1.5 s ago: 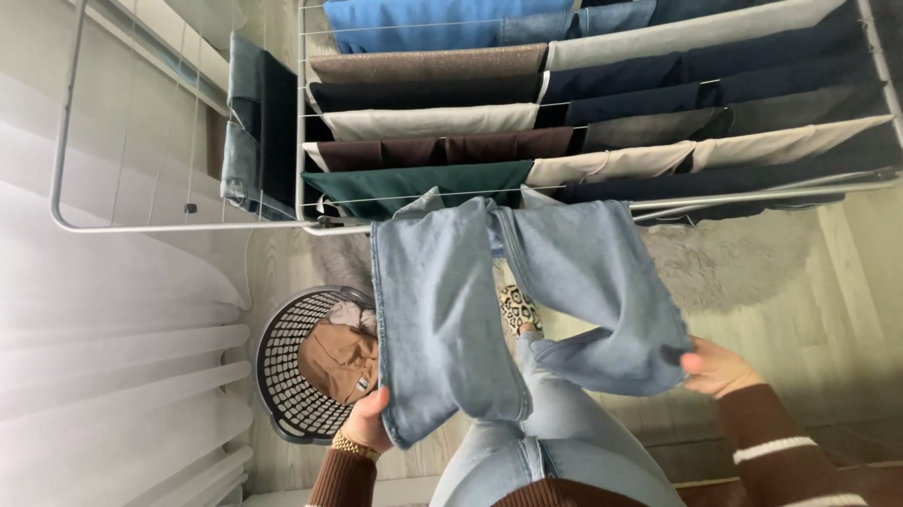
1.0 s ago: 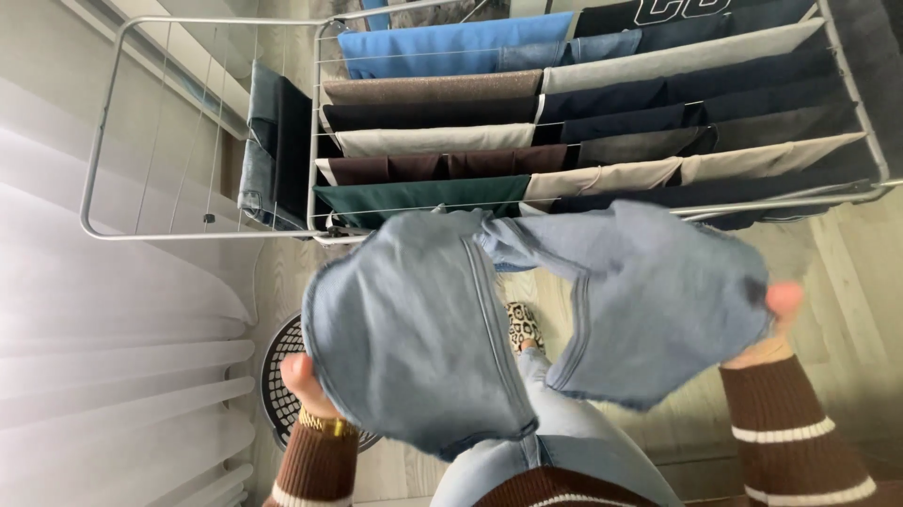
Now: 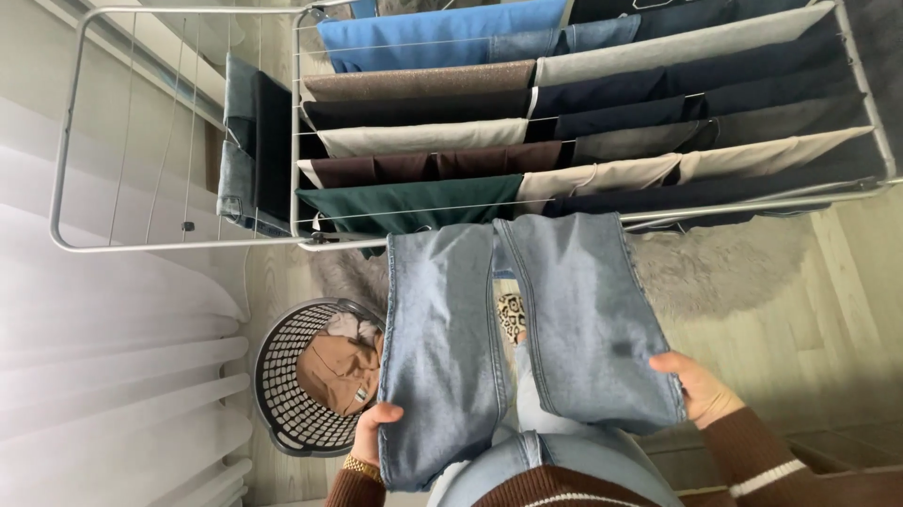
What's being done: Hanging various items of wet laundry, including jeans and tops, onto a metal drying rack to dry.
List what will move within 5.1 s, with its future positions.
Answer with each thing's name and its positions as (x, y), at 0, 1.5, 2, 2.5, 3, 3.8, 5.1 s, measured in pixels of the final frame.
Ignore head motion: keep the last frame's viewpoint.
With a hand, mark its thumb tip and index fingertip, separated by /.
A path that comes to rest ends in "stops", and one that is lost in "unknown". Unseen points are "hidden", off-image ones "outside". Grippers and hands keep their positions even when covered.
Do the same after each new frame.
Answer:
light blue jeans: (508, 282) (497, 250) (502, 243) (499, 247) (489, 249) (502, 246) (491, 240)
left hand: (402, 409)/(423, 380) (452, 349)/(456, 347) (509, 250)/(494, 242) (492, 246)/(478, 247) (464, 283)/(457, 278) (396, 263)/(382, 256) (372, 265)/(372, 261)
right hand: (649, 361)/(629, 362) (635, 340)/(629, 342) (619, 232)/(622, 228) (616, 228)/(619, 227) (603, 267)/(595, 264) (481, 261)/(494, 249) (498, 253)/(501, 251)

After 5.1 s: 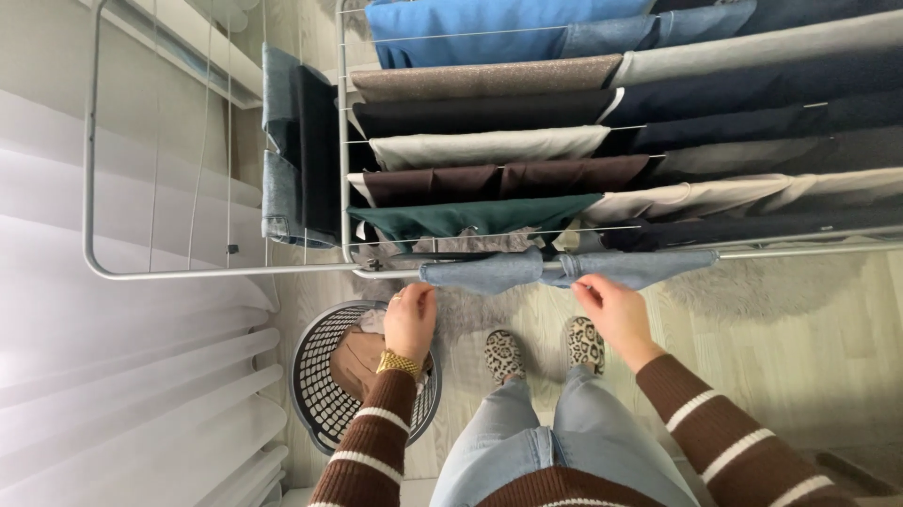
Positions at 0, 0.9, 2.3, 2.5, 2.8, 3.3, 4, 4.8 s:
light blue jeans: (562, 269) (555, 274) (751, 266) (765, 265) (773, 264) (755, 237) stops
left hand: (432, 296)/(432, 291) (518, 288)/(526, 255) (774, 272)/(794, 241) (792, 272)/(814, 240) (808, 279)/(830, 239) (732, 335)/(764, 291) (566, 378)/(552, 335) (422, 438)/(403, 421)
right hand: (574, 289)/(576, 285) (617, 267)/(612, 252) (867, 257)/(863, 243) (882, 255)/(878, 241) (892, 253)/(886, 237) (891, 286)/outside (712, 359)/(714, 367) (576, 385)/(578, 375)

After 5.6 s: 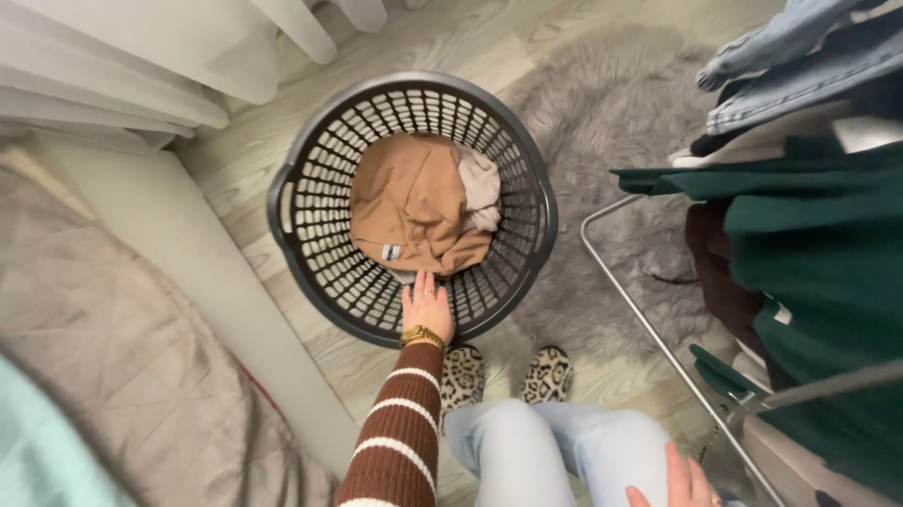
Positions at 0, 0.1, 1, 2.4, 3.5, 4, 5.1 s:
left hand: (439, 306)/(441, 293) (443, 301)/(445, 293) (431, 282)/(439, 266) unknown
right hand: (632, 488)/(669, 448) (638, 461)/(674, 428) (636, 480)/(668, 445) unknown

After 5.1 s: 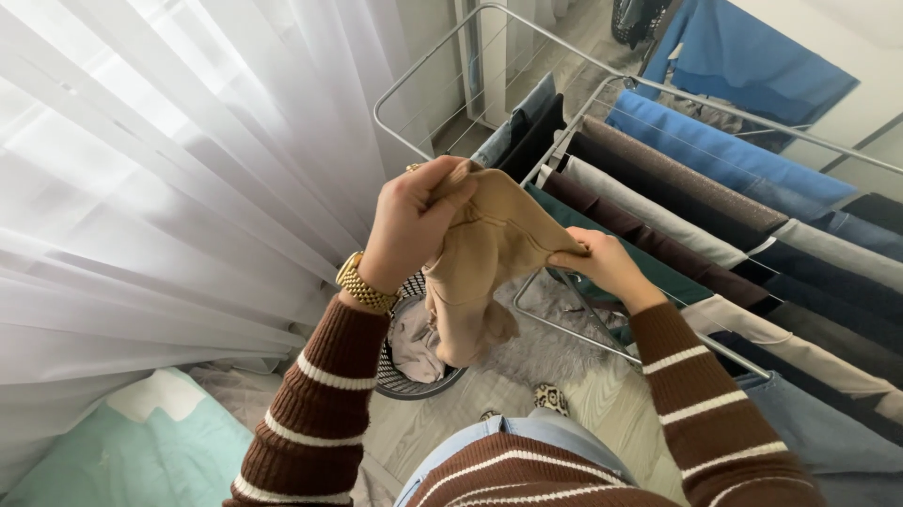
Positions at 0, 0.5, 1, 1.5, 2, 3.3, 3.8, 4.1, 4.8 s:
tan hoodie: (483, 253) (516, 262) (528, 262) (519, 246) (507, 240) (609, 63) (511, 69) (488, 99) (488, 114)
left hand: (470, 185)/(477, 169) (441, 171)/(441, 187) (409, 201)/(409, 224) (388, 202)/(392, 220) (374, 188)/(383, 194) (517, 82)/(542, 53) (441, 84)/(439, 52) (417, 108)/(406, 84) (423, 123)/(400, 101)
right hand: (546, 262)/(546, 242) (650, 226)/(652, 221) (691, 207)/(684, 213) (669, 189)/(666, 191) (671, 176)/(662, 179) (615, 24)/outside outside (502, 18)/(496, 0) (483, 46)/(485, 21)

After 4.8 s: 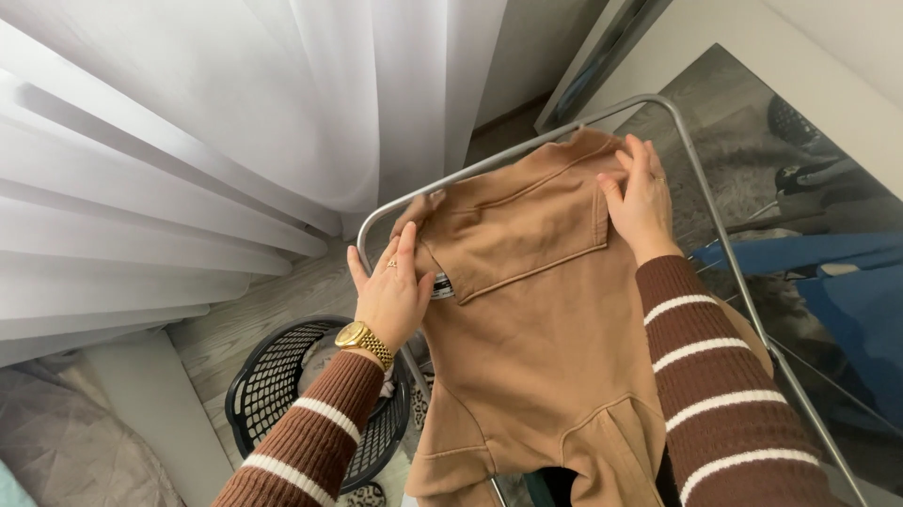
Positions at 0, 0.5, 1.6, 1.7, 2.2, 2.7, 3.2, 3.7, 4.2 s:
tan hoodie: (533, 324) (542, 332) (562, 297) (561, 290) (565, 298) (563, 269) (559, 273) (569, 257) (571, 261)
left hand: (429, 277)/(408, 225) (414, 312)/(399, 299) (421, 280)/(421, 283) (415, 275)/(416, 277) (445, 332)/(436, 325) (424, 284)/(418, 278) (426, 329)/(437, 315) (425, 321)/(426, 285) (389, 366)/(383, 329)
right hand: (597, 177)/(627, 138) (647, 194)/(660, 188) (682, 158)/(679, 167) (669, 155)/(664, 167) (661, 219)/(664, 220) (680, 162)/(683, 153) (682, 191)/(685, 196) (687, 156)/(691, 149) (637, 337)/(645, 321)

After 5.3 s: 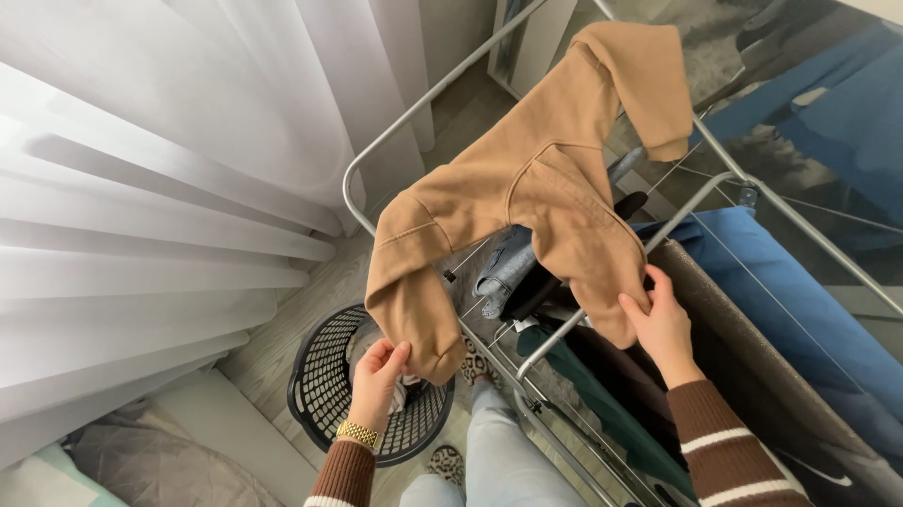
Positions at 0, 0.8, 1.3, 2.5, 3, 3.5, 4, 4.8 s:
tan hoodie: (533, 176) (530, 164) (505, 159) (497, 154) (485, 155) (487, 138) (485, 142) (492, 149)
right hand: (623, 297)/(648, 269) (624, 196)/(640, 213) (543, 150)/(555, 162) (526, 168)/(521, 137) (507, 149)/(511, 143) (497, 155)/(505, 152) (515, 155)/(525, 165) (459, 297)/(433, 278)

